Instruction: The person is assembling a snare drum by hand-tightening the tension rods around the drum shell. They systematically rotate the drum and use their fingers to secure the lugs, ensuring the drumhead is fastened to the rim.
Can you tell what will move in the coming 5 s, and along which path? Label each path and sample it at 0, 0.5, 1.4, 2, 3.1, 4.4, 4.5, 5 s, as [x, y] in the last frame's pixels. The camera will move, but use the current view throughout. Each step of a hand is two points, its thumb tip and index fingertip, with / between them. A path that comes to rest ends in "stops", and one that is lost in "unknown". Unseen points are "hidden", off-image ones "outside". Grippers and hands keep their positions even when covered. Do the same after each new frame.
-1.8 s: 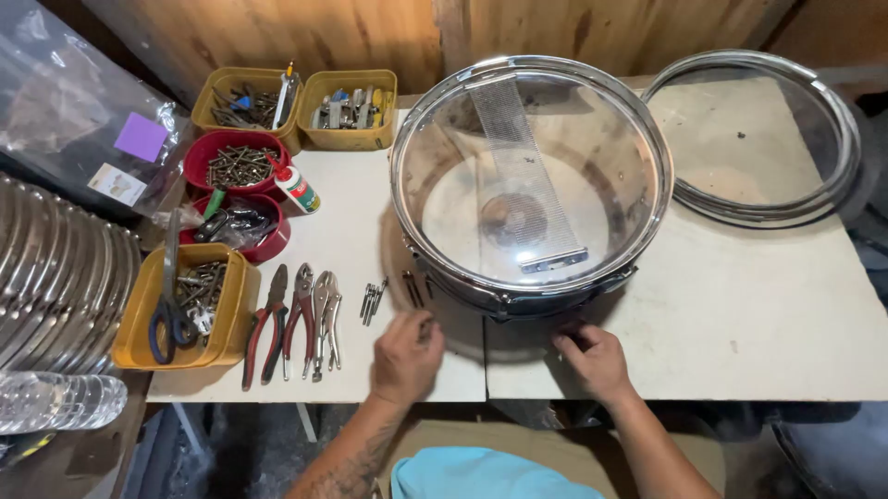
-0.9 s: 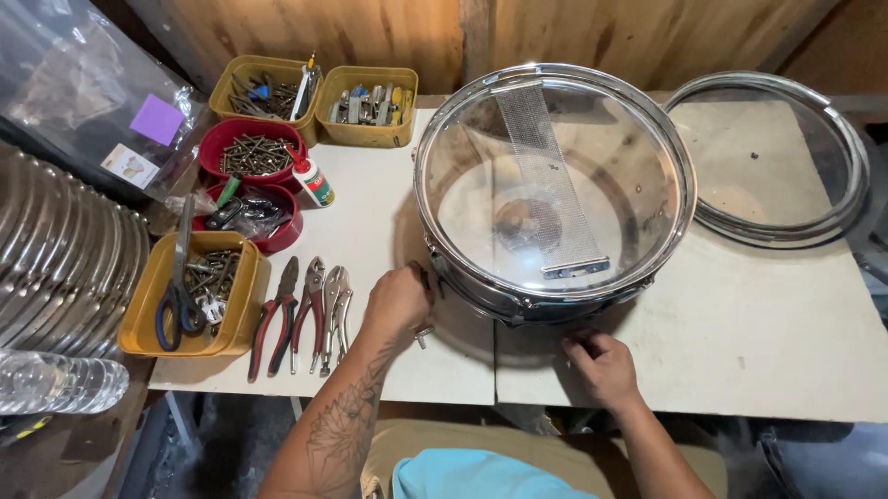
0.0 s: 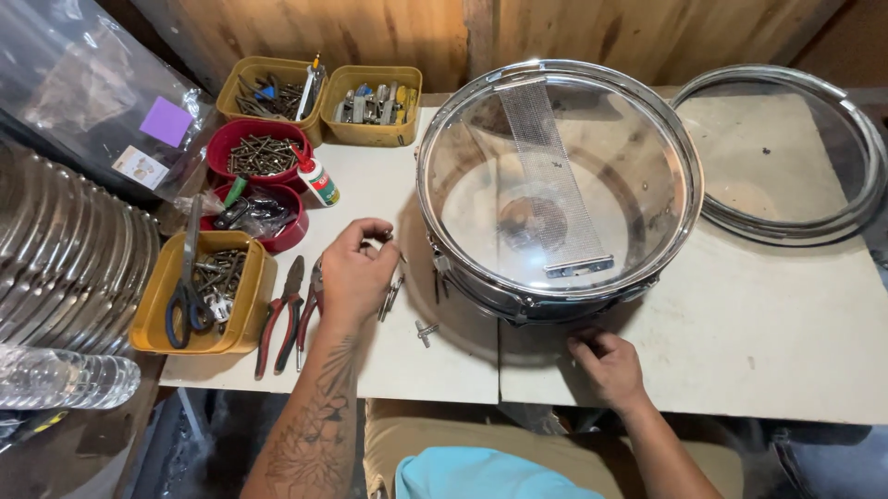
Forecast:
metal tension rod: [398, 252] [418, 227] [434, 242] [431, 242] [400, 274] [411, 292] stops
left hand: [389, 246]/[393, 231] [418, 228]/[417, 208] [426, 240]/[432, 225] [429, 241]/[431, 229] [401, 271]/[399, 267] [375, 314]/[380, 286] [376, 317]/[381, 264] [371, 301]/[373, 285]

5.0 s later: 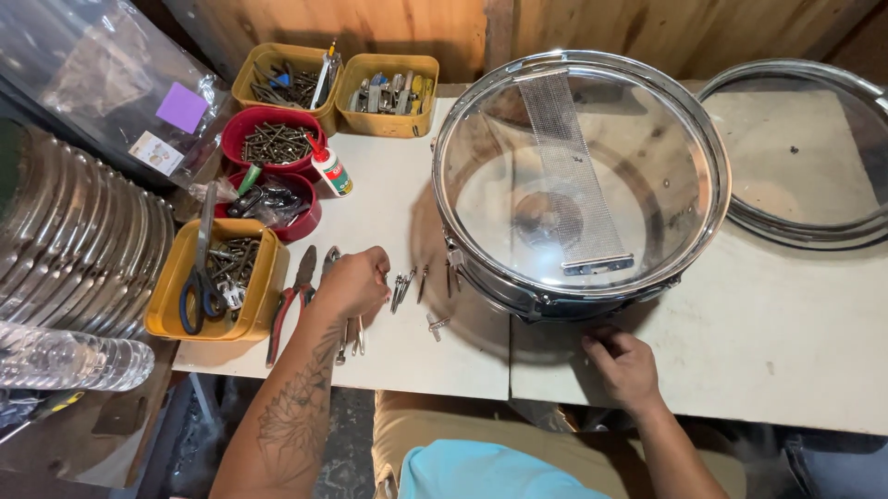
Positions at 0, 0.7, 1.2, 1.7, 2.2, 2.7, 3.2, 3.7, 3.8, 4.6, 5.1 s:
metal tension rod: [386, 284] [438, 230] [446, 234] [445, 235] [445, 238] [437, 228] [442, 225] [388, 250] [382, 269] [384, 292] [387, 289]
left hand: [382, 292]/[385, 276] [432, 223]/[426, 217] [437, 231]/[441, 222] [439, 236]/[444, 227] [440, 238]/[446, 226] [429, 241]/[429, 226] [435, 219]/[423, 203] [383, 231]/[373, 217] [380, 254]/[369, 234] [385, 273]/[379, 259] [390, 266]/[381, 253]

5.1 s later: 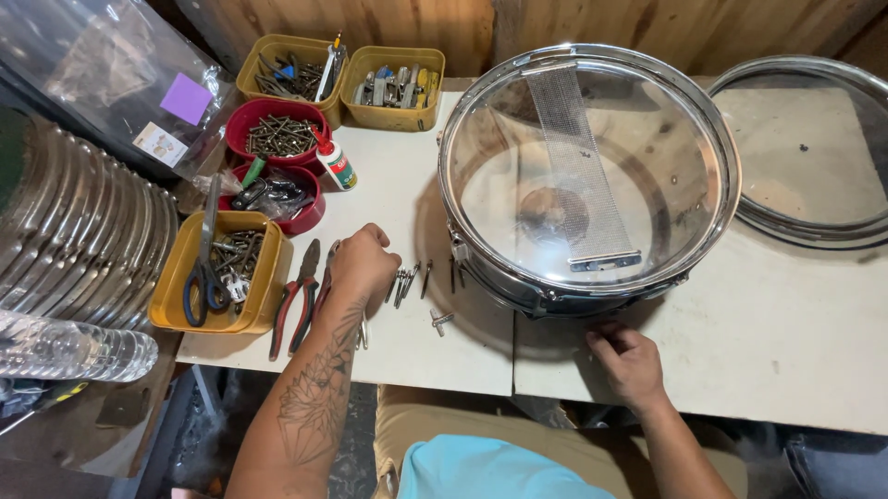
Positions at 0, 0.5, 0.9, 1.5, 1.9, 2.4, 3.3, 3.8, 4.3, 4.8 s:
metal tension rod: [391, 284] [411, 262] [415, 231] [421, 126] hidden hidden hidden hidden hidden hidden
left hand: [395, 261]/[386, 248] [407, 251]/[399, 244] [414, 222]/[408, 220] [426, 138]/[420, 146] [453, 96]/[447, 125] [445, 100]/[430, 115] [448, 96]/[438, 140] [457, 101]/[440, 139] [454, 96]/[448, 128] [428, 97]/[426, 121]
right hand: [589, 333]/[598, 348] [589, 336]/[598, 347] [586, 334]/[596, 346] [587, 334]/[597, 346] [764, 264]/[739, 273] [744, 110]/[741, 143] [726, 110]/[718, 150] [730, 125]/[718, 152] [719, 119]/[712, 132] [741, 109]/[714, 129]

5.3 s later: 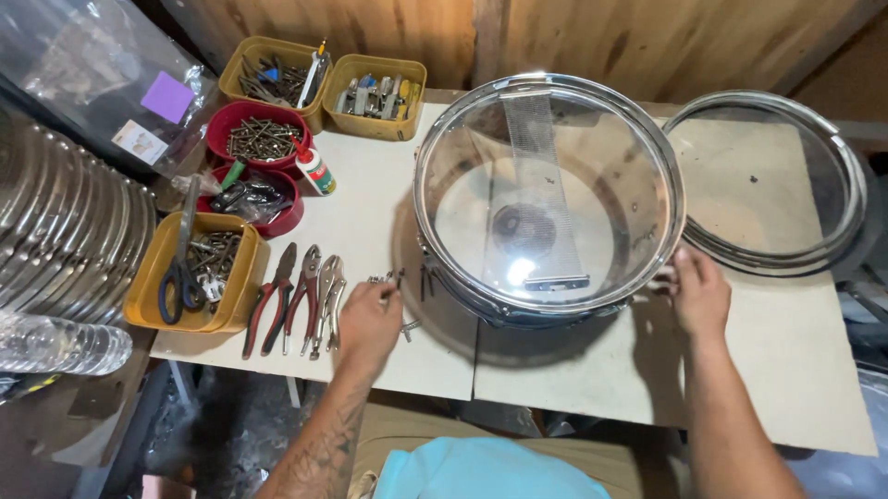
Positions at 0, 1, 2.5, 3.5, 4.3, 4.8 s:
snare drum with clear head: [548, 200] [548, 200] [548, 200] [548, 200] [543, 207] [537, 214]
metal tension rod: [400, 279] [400, 279] [400, 279] [400, 279] [411, 300] [408, 291]
left hand: [401, 296]/[398, 290] [423, 315]/[416, 307] [422, 321]/[420, 311] [373, 296]/[368, 278] [427, 311]/[426, 305] [418, 299]/[418, 290]
right hand: [681, 251]/[675, 247] [611, 320]/[616, 314] [620, 312]/[633, 302] [609, 311]/[619, 299] [595, 329]/[606, 315] [572, 353]/[581, 341]

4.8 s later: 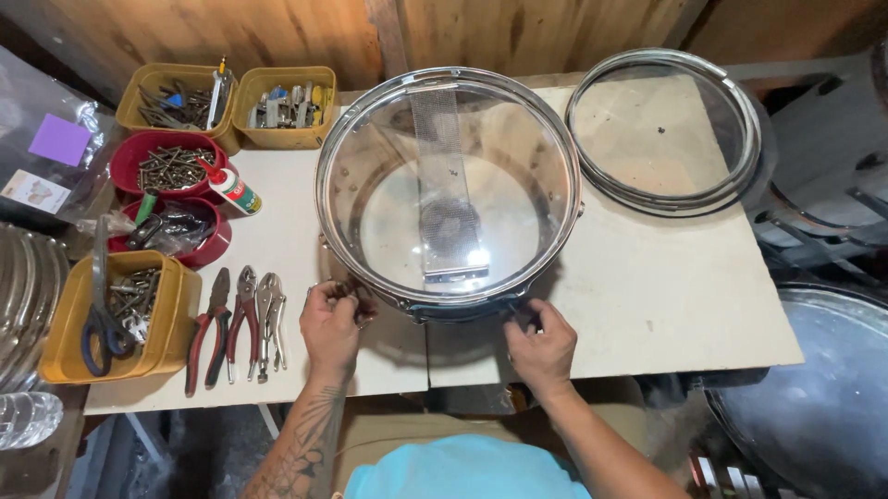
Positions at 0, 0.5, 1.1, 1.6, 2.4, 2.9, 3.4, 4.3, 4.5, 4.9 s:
metal tension rod: [340, 292] [336, 283] [300, 269] [499, 280] [516, 288] stops
left hand: [352, 298]/[351, 290] [347, 290]/[346, 282] [307, 273]/[298, 269] [507, 283]/[507, 267] [513, 288]/[514, 279] [511, 290]/[512, 280] [511, 283]/[512, 284] stops
right hand: [514, 323]/[520, 310] [513, 319]/[513, 314] [511, 312]/[516, 307] [510, 309]/[514, 303] stops

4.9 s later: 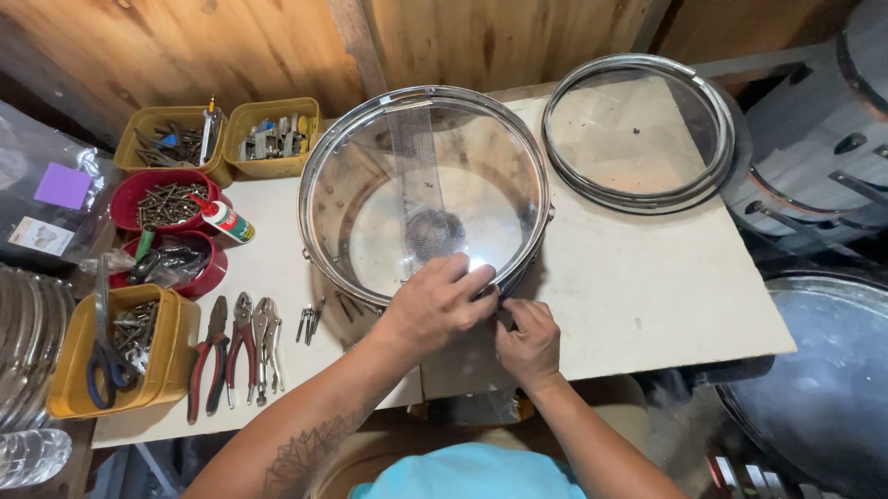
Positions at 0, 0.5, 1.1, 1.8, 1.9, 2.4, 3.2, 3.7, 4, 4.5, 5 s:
left hand: [494, 292]/[490, 297] [497, 293]/[489, 293] [475, 338]/[466, 341] [495, 331]/[488, 343] [498, 325]/[492, 341] [496, 336]/[494, 344] [496, 343]/[494, 347] stops

